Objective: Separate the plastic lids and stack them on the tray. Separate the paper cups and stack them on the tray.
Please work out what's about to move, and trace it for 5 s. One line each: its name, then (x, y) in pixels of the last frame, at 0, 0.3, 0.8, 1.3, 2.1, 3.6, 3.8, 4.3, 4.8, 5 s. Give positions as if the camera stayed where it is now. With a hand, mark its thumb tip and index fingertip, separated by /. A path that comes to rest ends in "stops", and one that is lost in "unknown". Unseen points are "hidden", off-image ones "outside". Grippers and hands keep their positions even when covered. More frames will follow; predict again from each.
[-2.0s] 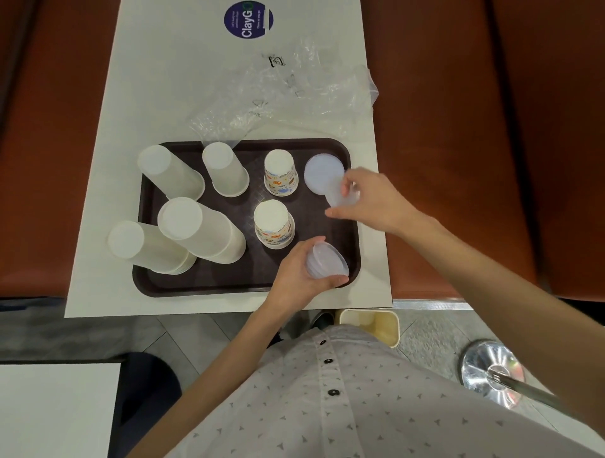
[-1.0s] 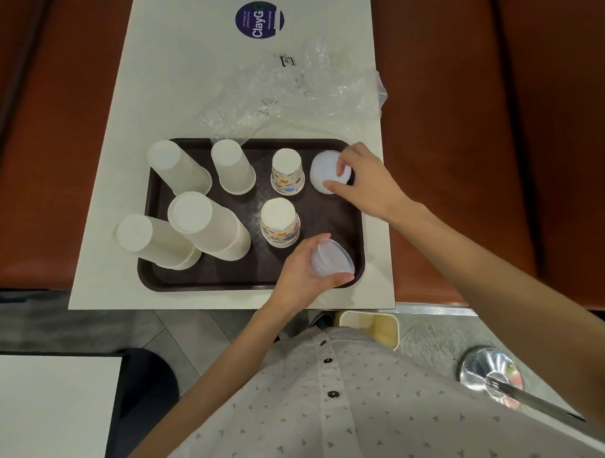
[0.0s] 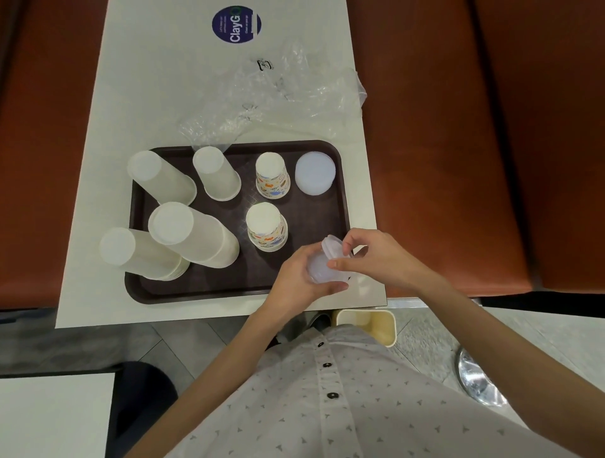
stack of translucent plastic lids: (324, 268) (326, 265) (320, 264) (317, 267) (323, 261) (308, 168) (304, 167) (300, 169) (309, 176) (300, 176)
translucent plastic lid: (335, 249) (340, 208) (312, 169) (309, 170) (314, 170) hidden hidden hidden hidden hidden
left hand: (349, 284)/(332, 246) (343, 281)/(326, 243) (340, 273)/(322, 241) (337, 274)/(320, 244) (350, 283)/(326, 236) (317, 280)/(320, 266) (316, 281)/(321, 265) (316, 280)/(320, 266) (317, 280)/(320, 266) (310, 281)/(318, 271)
right hand: (326, 262)/(342, 257) (328, 228)/(344, 213) (315, 188)/(315, 164) (307, 188)/(313, 162) (316, 267)/(339, 256) (314, 181)/(319, 154) (309, 179)/(314, 154) (303, 183)/(309, 151) (304, 189)/(320, 164) (304, 177)/(325, 167)

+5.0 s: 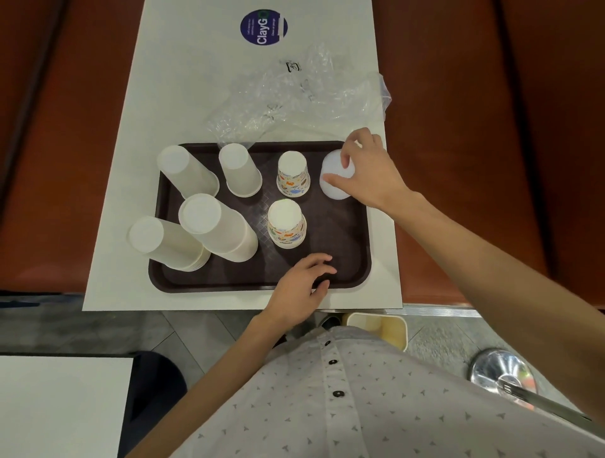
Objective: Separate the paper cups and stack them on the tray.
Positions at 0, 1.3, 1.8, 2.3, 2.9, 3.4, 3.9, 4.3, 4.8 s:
stack of patterned paper cups: (286, 224) (323, 236) (324, 234) (319, 244) (312, 245) (305, 250) (310, 255) (313, 247) (309, 249)
patterned paper cup: hidden hidden hidden (357, 212) (296, 134) (290, 170) (287, 175) stops
left hand: (326, 279)/(335, 270) (300, 235)/(307, 230) (317, 249)/(310, 230) (320, 252)/(313, 231) (308, 259)/(296, 240) (302, 263)/(290, 247) (306, 268)/(294, 251) (304, 259)/(302, 243) (307, 254)/(304, 241)
right hand: (326, 176)/(346, 167) (306, 269)/(315, 236) (324, 237)/(329, 218) (346, 225)/(346, 211) (291, 163)/(302, 115) (289, 181)/(288, 139) (292, 169)/(294, 150) (340, 218)/(335, 209) (344, 201)/(348, 188)

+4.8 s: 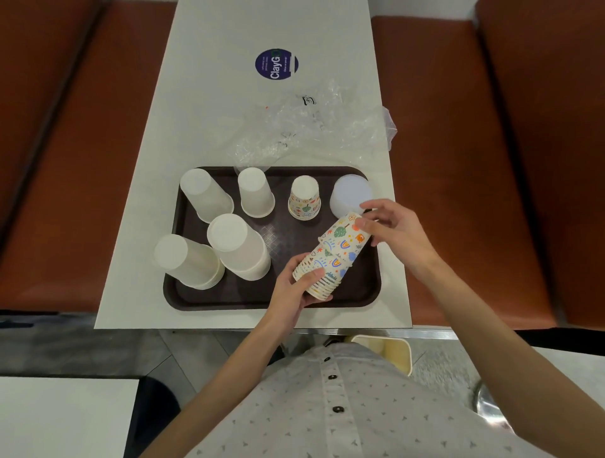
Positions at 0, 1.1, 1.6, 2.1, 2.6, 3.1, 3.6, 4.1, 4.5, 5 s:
stack of patterned paper cups: (323, 268) (310, 272) (312, 274) (314, 275) (306, 279) (306, 275) (306, 275) (315, 275) stops
patterned paper cup: (346, 237) (302, 198) (299, 200) (299, 200) (299, 200) hidden hidden hidden hidden hidden
patterned paper cup: hidden hidden hidden hidden (331, 195) (301, 197) (302, 206) stops
left hand: (323, 273)/(318, 260) (306, 283)/(299, 270) (313, 286)/(301, 273) (312, 286)/(306, 272) (305, 290)/(296, 278) (305, 287)/(294, 274) (305, 287)/(294, 274) (315, 286)/(304, 273) (315, 287)/(305, 273) (321, 281)/(312, 271)
right hand: (358, 222)/(360, 210) (304, 204)/(302, 176) (311, 213)/(313, 194) (320, 248)/(323, 245) (331, 190)/(336, 162) (302, 202)/(297, 173) (303, 214)/(298, 181) (325, 228)/(326, 212) (329, 250)/(328, 240) (352, 217)/(349, 210)

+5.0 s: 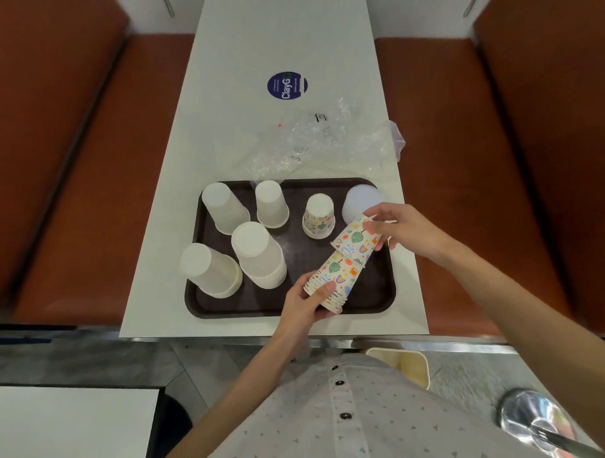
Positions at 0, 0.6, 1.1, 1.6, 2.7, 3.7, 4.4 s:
patterned paper cup: (358, 238) (322, 204) (319, 216) (319, 215) hidden hidden hidden
left hand: (338, 286)/(328, 277) (326, 280)/(326, 281) (320, 291)/(323, 291) (325, 283)/(327, 277) (309, 279)/(319, 276) (310, 279)/(319, 278) (311, 282)/(322, 284)
right hand: (366, 224)/(362, 218) (325, 208)/(324, 179) (321, 221)/(318, 188) (352, 261)/(351, 251) (324, 211)/(329, 179) (321, 215)/(325, 185) (335, 270)/(337, 260)

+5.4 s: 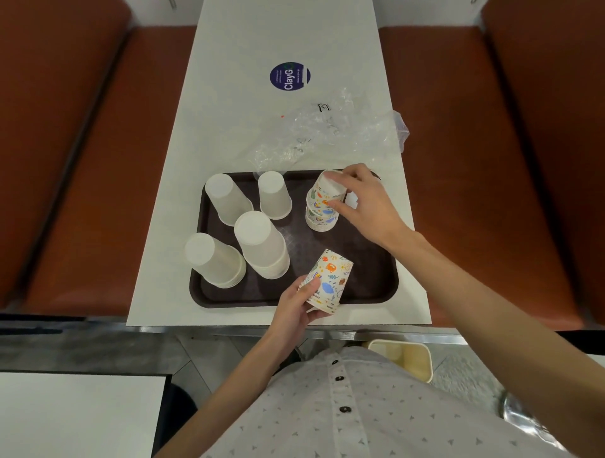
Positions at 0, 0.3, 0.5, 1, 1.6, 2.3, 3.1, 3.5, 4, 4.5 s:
stack of patterned paper cups: (328, 280) (326, 286) (326, 285) (328, 278) (332, 299) (334, 284) (331, 289) (332, 282) (341, 278) (336, 286)
patterned paper cup: (326, 195) (324, 208) (325, 208) (321, 203) (321, 203) (321, 203) hidden hidden hidden hidden
patterned paper cup: hidden hidden hidden hidden (348, 277) (337, 199) (320, 202) stops
left hand: (321, 282)/(323, 279) (318, 289)/(321, 285) (316, 286)/(320, 283) (318, 278)/(323, 275) (334, 306)/(329, 290) (335, 299)/(327, 282) (332, 303)/(323, 286) (332, 294)/(324, 280) (342, 290)/(336, 276) (338, 304)/(328, 282)
right hand: (332, 202)/(331, 174) (330, 215)/(324, 189) (327, 215)/(325, 185) (350, 236)/(352, 220) (358, 265)/(357, 256) (334, 200)/(344, 167) (324, 204)/(322, 184) (338, 213)/(338, 197) (352, 266)/(352, 255) (356, 211)/(363, 188)

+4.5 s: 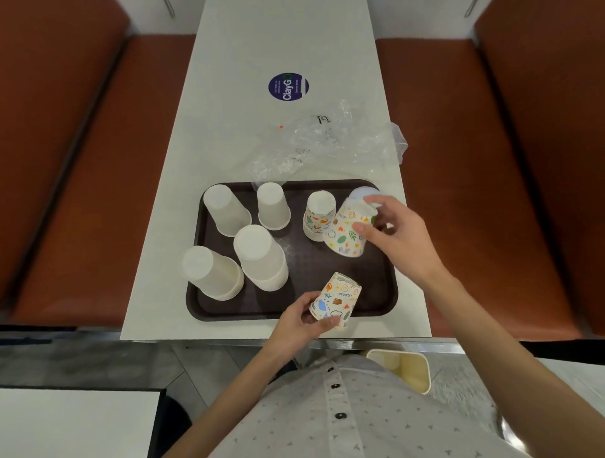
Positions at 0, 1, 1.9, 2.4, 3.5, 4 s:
stack of patterned paper cups: (336, 299) (330, 303) (337, 286) (329, 288) (325, 293) (336, 288)
patterned paper cup: (351, 228) (320, 215) (322, 214) (322, 214) hidden hidden
patterned paper cup: hidden hidden hidden (358, 232) (317, 202) (319, 201)
left hand: (338, 318)/(327, 295) (332, 320)/(322, 298) (340, 312)/(326, 283) (331, 315)/(317, 285) (328, 320)/(313, 292) (338, 314)/(324, 285)
right hand: (356, 225)/(364, 202) (322, 225)/(331, 190) (341, 285)/(347, 264) (358, 240)/(371, 208) (321, 208)/(328, 167) (351, 282)/(352, 274)

